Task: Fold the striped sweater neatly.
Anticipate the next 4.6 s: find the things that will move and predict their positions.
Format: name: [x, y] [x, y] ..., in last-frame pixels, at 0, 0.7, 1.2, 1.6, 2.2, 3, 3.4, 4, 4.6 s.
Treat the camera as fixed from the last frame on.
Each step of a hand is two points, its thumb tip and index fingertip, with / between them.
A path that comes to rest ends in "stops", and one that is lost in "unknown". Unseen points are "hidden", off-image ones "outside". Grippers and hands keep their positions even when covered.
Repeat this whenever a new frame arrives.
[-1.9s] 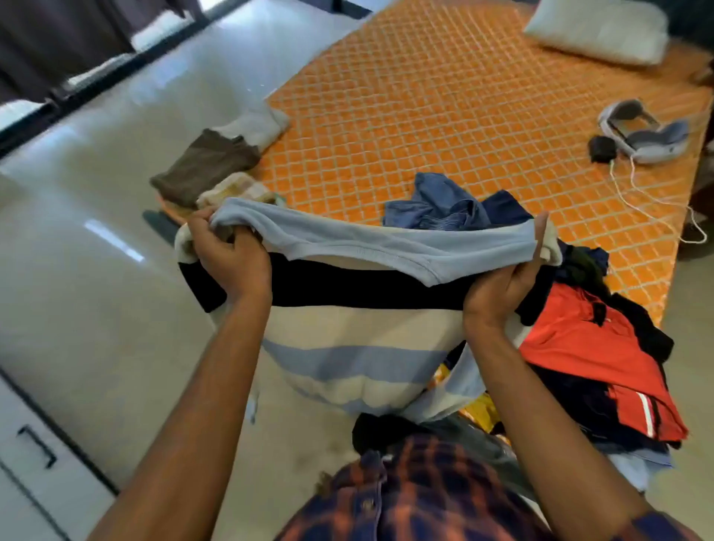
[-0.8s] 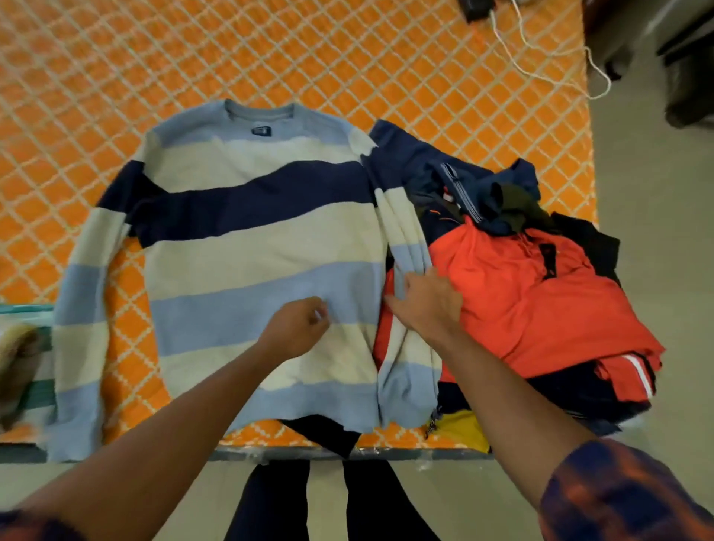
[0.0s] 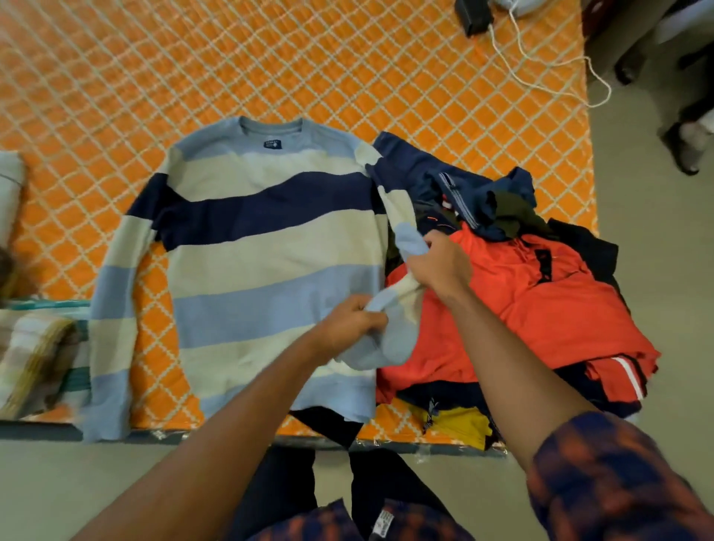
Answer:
blue, cream and navy striped sweater: [277, 268] [269, 266] [276, 267] [258, 253] [250, 261] [246, 271] [273, 257] [268, 253] [239, 271]
left hand: [384, 328]/[373, 330] [226, 326]/[227, 330] [134, 299]/[116, 276] [113, 288]/[111, 290] [120, 328]/[98, 321] [305, 283]/[290, 285] [359, 266]/[334, 254] [332, 277]/[334, 279] [279, 341]/[280, 338]
right hand: [409, 260]/[421, 257] [303, 246]/[312, 255] [153, 248]/[146, 237] [126, 287]/[138, 292] [85, 257]/[105, 257] [273, 193]/[278, 174] [364, 175]/[379, 167] [361, 155]/[371, 139] [274, 130]/[290, 110]

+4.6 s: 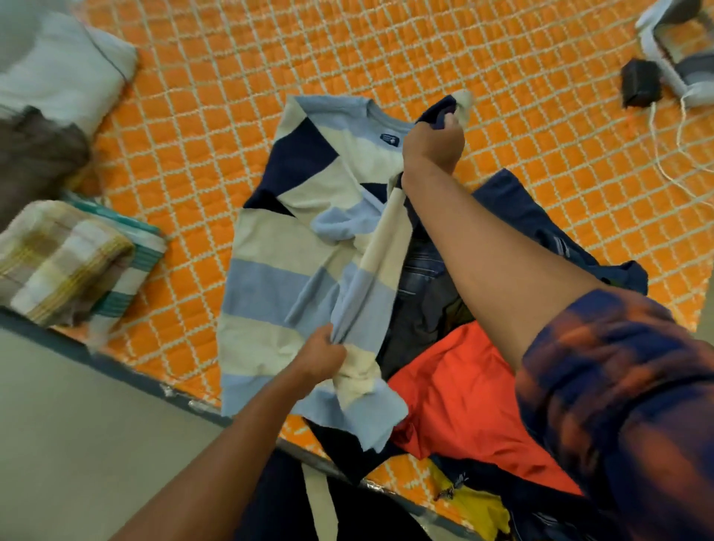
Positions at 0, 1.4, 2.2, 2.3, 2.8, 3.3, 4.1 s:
blue, cream and navy striped sweater: [329, 262] [292, 253] [215, 358] [208, 345] [274, 247] [274, 246] [231, 317]
left hand: [343, 353]/[342, 349] [234, 380]/[238, 362] [91, 464]/[68, 419] [98, 411]/[84, 385] [270, 149]/[260, 146] [248, 317]/[263, 267] [199, 399]/[229, 339]
right hand: [427, 131]/[448, 116] [302, 379]/[330, 342] [191, 532]/[173, 527] [211, 479]/[192, 481] [370, 203]/[354, 207] [269, 326]/[315, 296] [234, 429]/[267, 373]

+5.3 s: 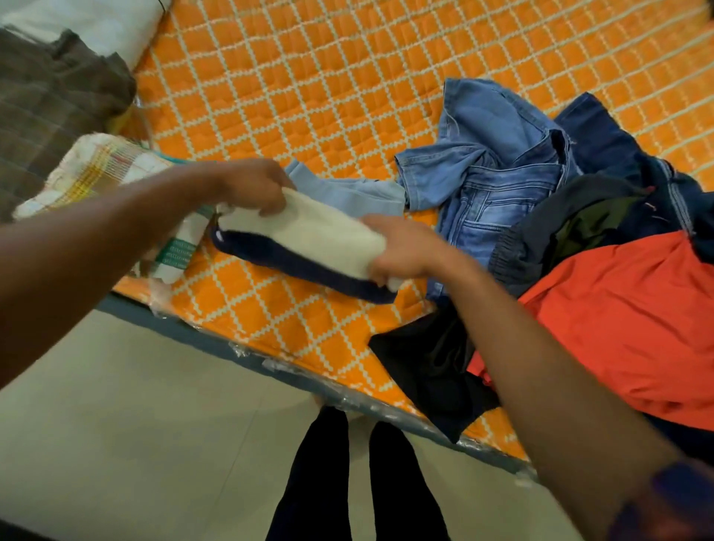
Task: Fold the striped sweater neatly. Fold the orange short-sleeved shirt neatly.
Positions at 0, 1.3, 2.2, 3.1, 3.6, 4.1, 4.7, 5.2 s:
blue, cream and navy striped sweater: [312, 236] [336, 213] [248, 125] [203, 76] [207, 79] [180, 86] stops
orange short-sleeved polo shirt: [625, 318] [625, 318] [625, 318] [625, 318] [625, 318] [625, 318] [625, 318] [712, 357]
left hand: [273, 211]/[284, 214] [309, 270]/[321, 198] [209, 109]/[214, 110] [205, 107]/[186, 60] [210, 124]/[195, 66] [357, 213]/[361, 194] [536, 258]/[532, 249] [605, 314]/[560, 259]
right hand: [368, 278]/[355, 235] [368, 224]/[399, 212] [263, 96]/[302, 60] [194, 48]/[241, 42] [206, 72]/[253, 54] [463, 211]/[470, 190] [608, 282]/[626, 247] outside/[704, 293]

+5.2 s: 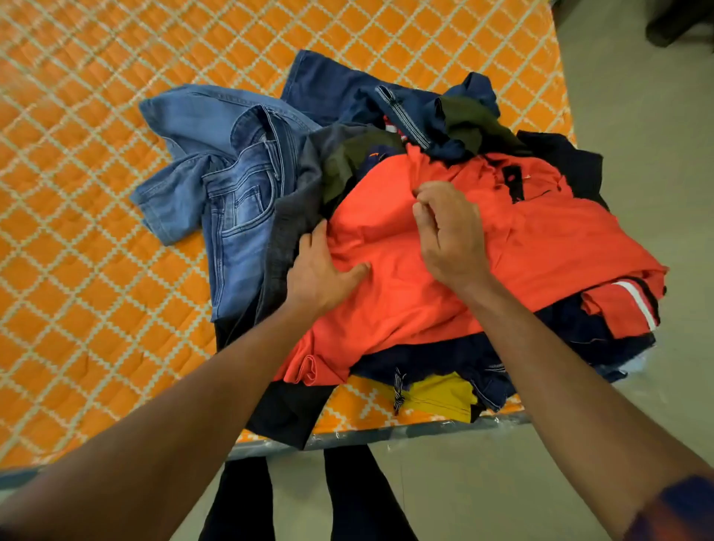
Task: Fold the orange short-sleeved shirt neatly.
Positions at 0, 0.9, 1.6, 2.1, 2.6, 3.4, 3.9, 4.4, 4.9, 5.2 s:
orange short-sleeved polo shirt: [457, 262] [343, 313] [297, 332] [234, 363] [203, 258] [190, 275] [173, 314] [190, 331] [171, 325] [168, 314]
left hand: [368, 263]/[322, 226] [207, 408]/[190, 382] [182, 251]/[191, 251] outside [35, 251]/outside [4, 410]/[23, 394] [25, 511]/[40, 487] [16, 522]/[19, 535] [111, 404]/[111, 380] [281, 278]/[264, 233]
right hand: [421, 205]/[419, 208] [263, 356]/[260, 336] [411, 237]/[415, 246] [343, 205]/[330, 189] [230, 140]/[249, 105] [227, 333]/[232, 328] [218, 486]/[221, 450] [292, 473]/[294, 469] [292, 322]/[287, 321] [322, 229]/[360, 211]

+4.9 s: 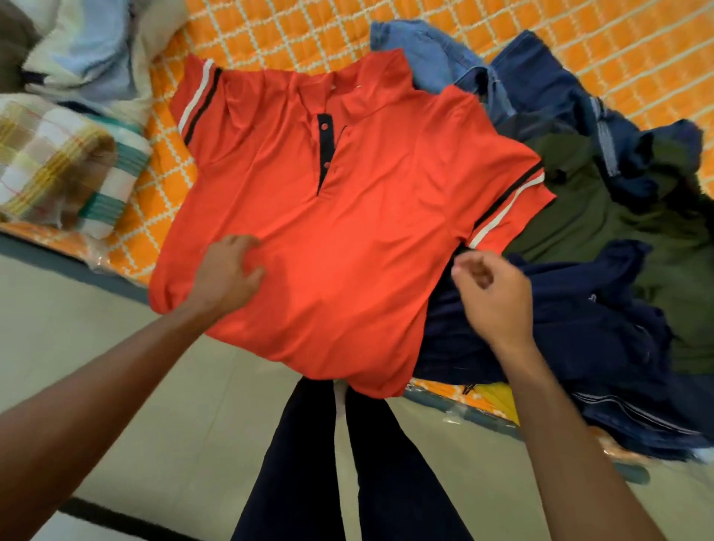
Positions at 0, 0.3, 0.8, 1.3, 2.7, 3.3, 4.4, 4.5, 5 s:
orange short-sleeved polo shirt: [324, 229] [319, 219] [330, 207] [321, 219] [331, 237] [328, 243] [374, 242] [375, 244] [381, 226]
left hand: [263, 270]/[256, 251] [449, 231]/[446, 185] [471, 186]/[478, 148] [316, 166]/[322, 161] [234, 167]/[220, 152] [213, 252]/[200, 256] [413, 383]/[390, 381] [403, 376]/[387, 381] [324, 310]/[302, 303]
right hand: [456, 272]/[453, 269] [496, 205]/[532, 203] [524, 166]/[533, 168] [388, 163]/[401, 153] [295, 112]/[284, 116] [252, 124]/[242, 125] [464, 145]/[443, 123] [467, 139]/[447, 111] [396, 329]/[412, 297]

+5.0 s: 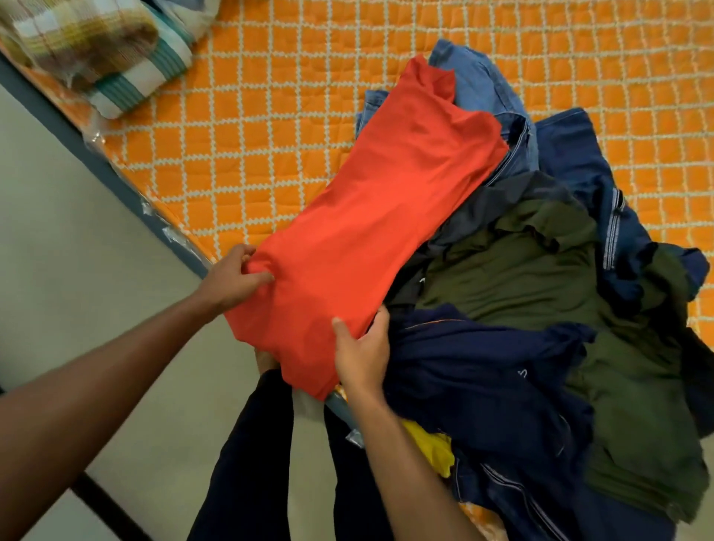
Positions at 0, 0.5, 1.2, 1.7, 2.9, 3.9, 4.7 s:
orange short-sleeved polo shirt: [368, 223] [356, 224] [338, 250] [282, 302] [379, 215] [326, 252] [347, 219]
left hand: [277, 274]/[262, 261] [243, 258]/[242, 266] [208, 360]/[212, 357] [126, 383]/[138, 353] [338, 192]/[354, 180] [226, 261]/[226, 265] [297, 199]/[325, 178]
right hand: [334, 319]/[365, 299] [314, 334]/[331, 310] [264, 371]/[282, 367] [220, 438]/[260, 417] [434, 236]/[448, 216] [332, 302]/[325, 304] [359, 237]/[364, 212]

